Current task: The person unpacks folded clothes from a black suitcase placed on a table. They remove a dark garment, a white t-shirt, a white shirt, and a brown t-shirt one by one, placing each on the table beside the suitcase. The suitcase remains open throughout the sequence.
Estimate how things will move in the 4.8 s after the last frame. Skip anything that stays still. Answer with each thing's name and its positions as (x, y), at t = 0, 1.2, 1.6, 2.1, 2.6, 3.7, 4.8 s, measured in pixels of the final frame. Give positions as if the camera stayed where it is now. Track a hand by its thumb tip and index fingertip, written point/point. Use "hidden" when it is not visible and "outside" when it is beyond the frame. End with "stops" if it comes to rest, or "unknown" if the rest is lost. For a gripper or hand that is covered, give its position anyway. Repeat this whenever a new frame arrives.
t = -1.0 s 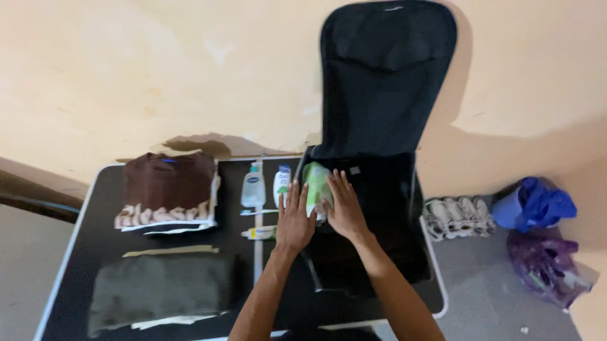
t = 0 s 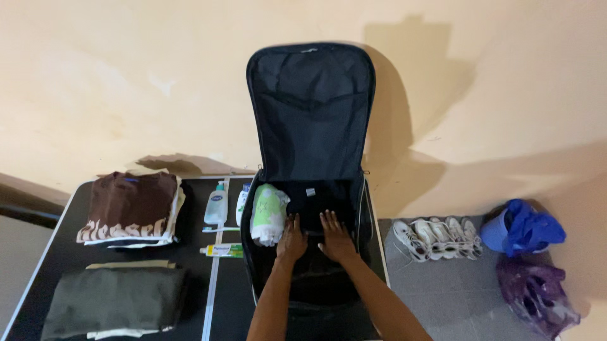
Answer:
dark brown folded garment: (313, 270) (313, 270) (313, 270) (313, 270) (309, 267) (310, 273) (307, 248)
left hand: (306, 233)/(295, 212) (302, 261)/(291, 245) (300, 293)/(293, 250) (288, 291)/(294, 254) (305, 280)/(294, 255) (293, 272)/(293, 249) (231, 234)/(261, 223)
right hand: (320, 245)/(323, 213) (307, 259)/(308, 232) (307, 286)/(315, 249) (320, 290)/(310, 252) (316, 269)/(337, 239) (321, 279)/(335, 249) (357, 226)/(363, 205)

